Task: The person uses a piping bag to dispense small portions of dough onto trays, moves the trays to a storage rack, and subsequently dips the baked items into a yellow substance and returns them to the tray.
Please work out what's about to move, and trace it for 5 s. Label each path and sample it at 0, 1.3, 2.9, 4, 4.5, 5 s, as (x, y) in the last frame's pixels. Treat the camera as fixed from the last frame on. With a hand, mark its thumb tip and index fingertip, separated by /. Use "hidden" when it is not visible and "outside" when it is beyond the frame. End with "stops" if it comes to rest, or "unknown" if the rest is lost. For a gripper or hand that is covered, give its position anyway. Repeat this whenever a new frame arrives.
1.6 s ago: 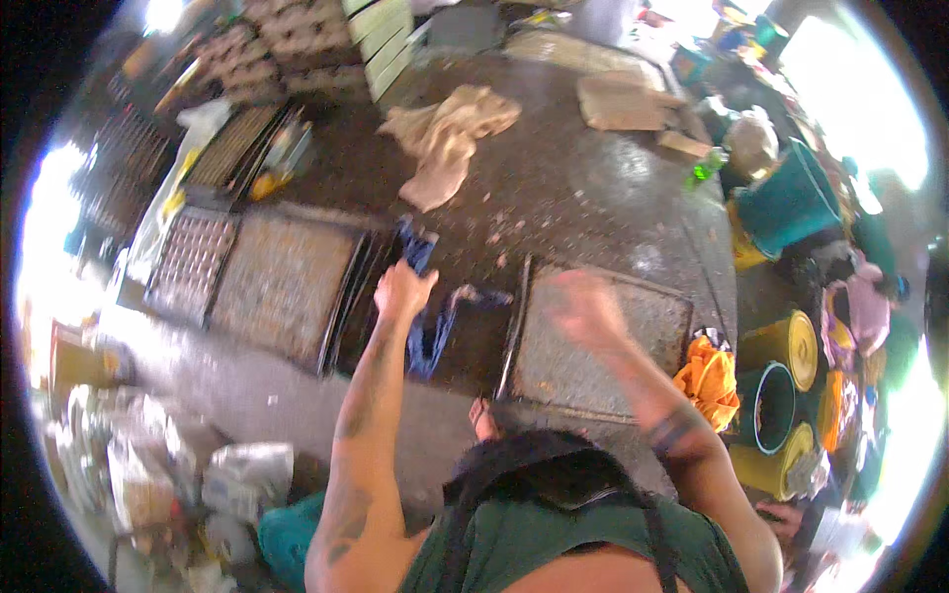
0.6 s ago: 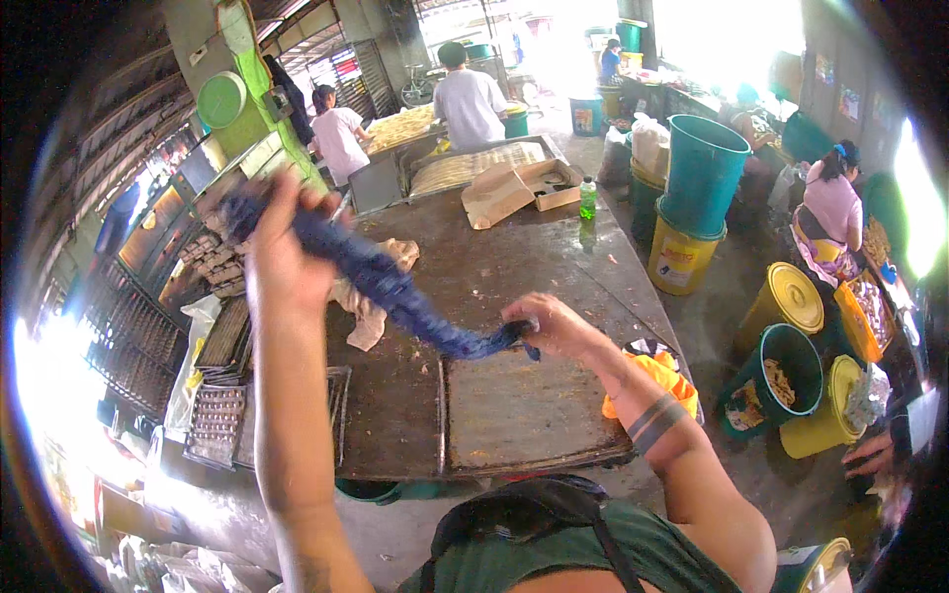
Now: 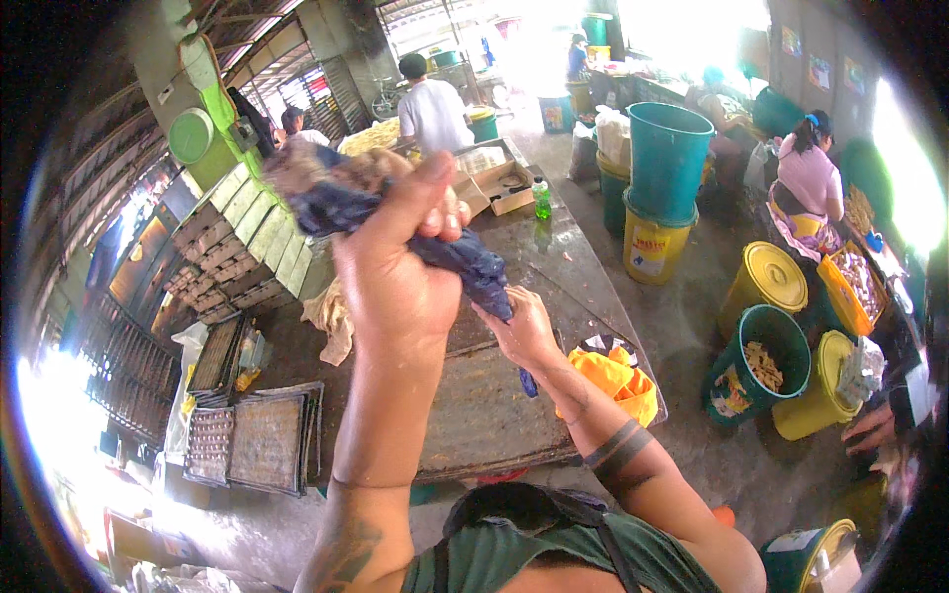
dark blue piping bag: (433, 248) (510, 320) (462, 452) (470, 451) (496, 451) (478, 271)
left hand: (442, 162)/(410, 198) (449, 386)/(459, 364) (427, 527)/(439, 490) (444, 510)/(448, 476) (449, 514)/(460, 480) (419, 408)/(428, 380)
right hand: (488, 310)/(497, 308) (502, 351)/(497, 339) (457, 399)/(460, 413) (428, 431)/(444, 435) (468, 414)/(479, 422) (473, 394)/(484, 389)

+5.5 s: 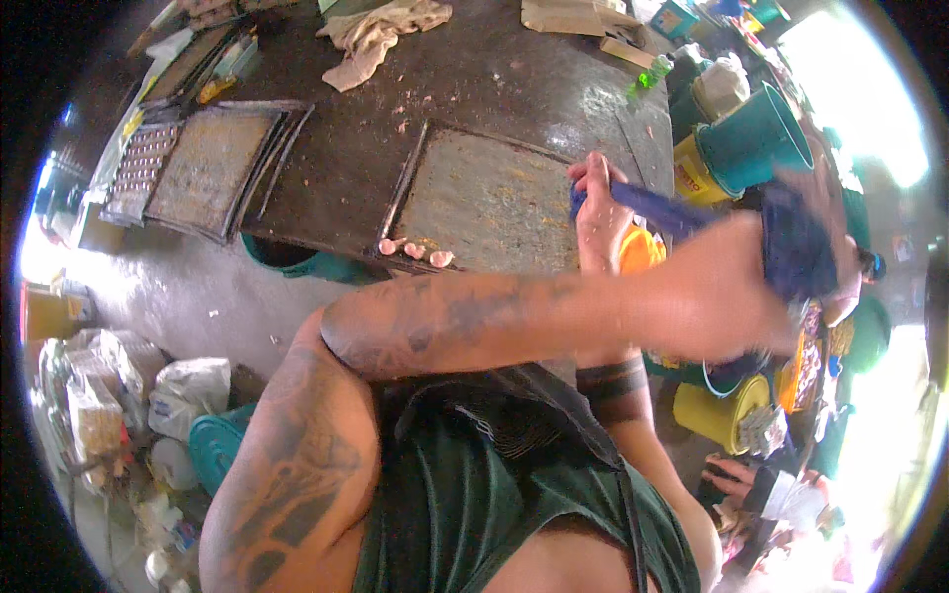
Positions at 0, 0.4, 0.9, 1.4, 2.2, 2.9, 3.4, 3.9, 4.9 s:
dark blue piping bag: (764, 237) (684, 284) (612, 280) (600, 289) (622, 305) (638, 316) (613, 102) (93, 298) (65, 342)
left hand: (783, 336)/(786, 300) (735, 385)/(739, 369) (648, 362)/(646, 345) (643, 382)/(633, 351) (659, 380)/(678, 357) (679, 385)/(693, 366) (626, 180)/(637, 149) (88, 330)/(86, 275) (65, 341)/(64, 337)
right hand: (597, 156)/(581, 174) (570, 189)/(561, 218) (525, 205)/(522, 229) (493, 213)/(496, 228) (501, 231)/(507, 246) (525, 240)/(529, 249) (576, 225)/(599, 190) (678, 287)/(671, 288) (157, 314)/(168, 322)

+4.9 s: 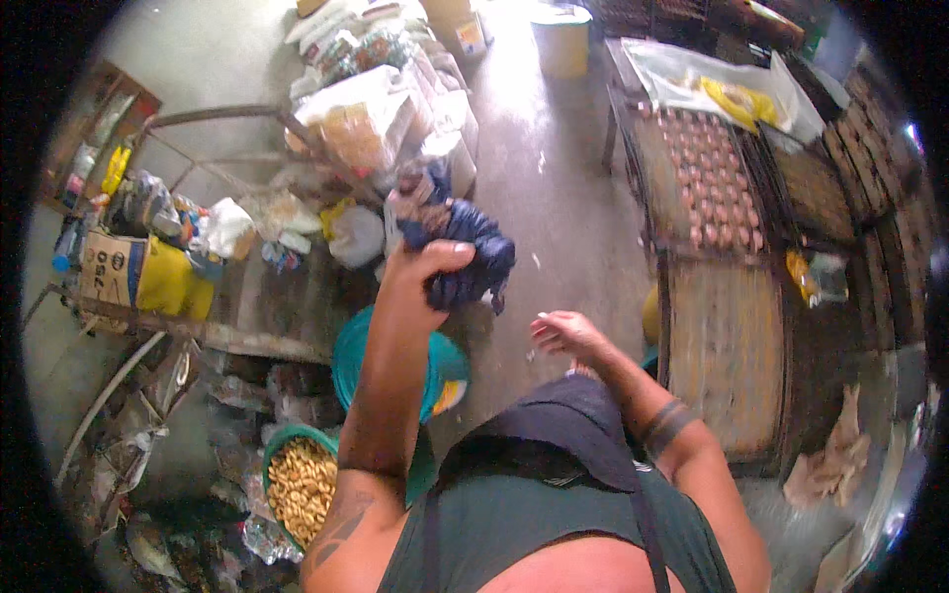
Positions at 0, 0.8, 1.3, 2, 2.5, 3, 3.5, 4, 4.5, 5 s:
dark blue piping bag: (460, 245) (494, 91) (513, 56) (480, 7) outside outside outside outside outside outside
left hand: (462, 253)/(465, 223) (458, 88)/(450, 90) (478, 55)/(476, 54) (468, 1)/(464, 1) outside outside outside outside outside/(473, 0) outside
right hand: (544, 315)/(536, 328) (591, 75)/(581, 77) (573, 42)/(567, 45) outside/(509, 1) outside outside outside outside outside outside

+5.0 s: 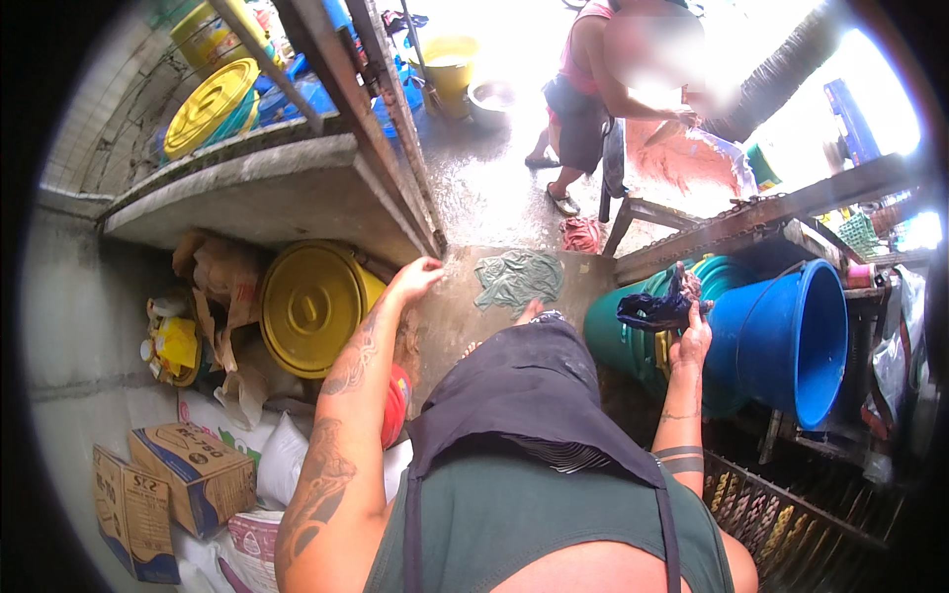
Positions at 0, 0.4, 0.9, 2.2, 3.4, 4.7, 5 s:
dark blue piping bag: (660, 304) (632, 261) (630, 253) (635, 237) (614, 212) (627, 213) (633, 228)
left hand: (440, 277)/(438, 268) (459, 257)/(450, 253) (546, 162)/(539, 146) (550, 93)/(561, 90) (495, 219)/(492, 215) (570, 109)/(567, 114) (565, 108)/(562, 110)
right hand: (694, 302)/(688, 296) (664, 257)/(658, 259) (655, 249)/(650, 254) (666, 233)/(660, 240) (642, 198)/(638, 205) (637, 206)/(639, 210) (647, 221)/(644, 225)

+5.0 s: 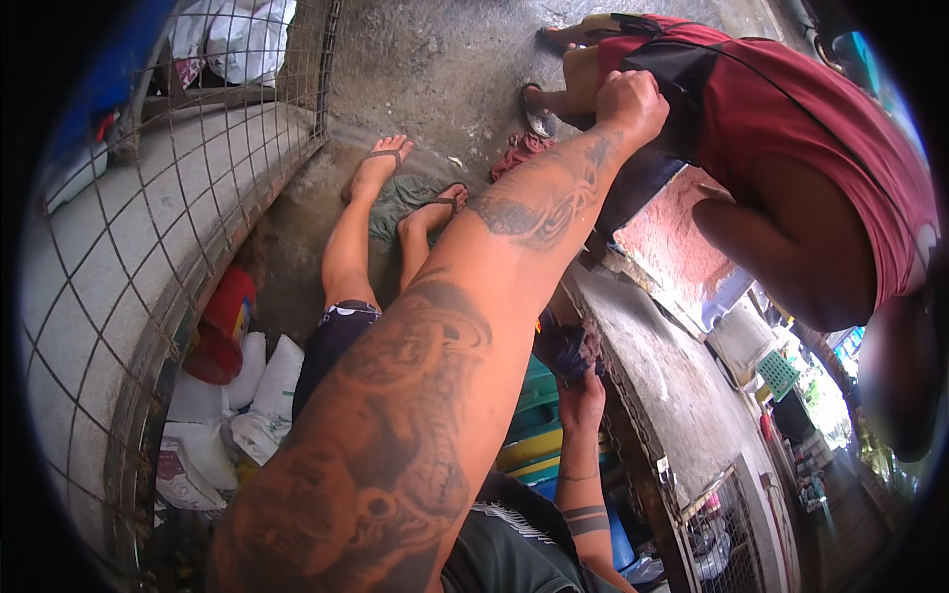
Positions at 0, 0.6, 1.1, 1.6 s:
dark blue piping bag: (565, 348) (559, 346) (566, 408) (494, 454)
left hand: (659, 98)/(652, 93) (518, 138)/(515, 133) (304, 151)/(302, 151) (463, 145)/(462, 141)
right hand: (583, 369)/(580, 355) (585, 371)/(582, 358) (591, 434)/(582, 422) (516, 484)/(514, 469)

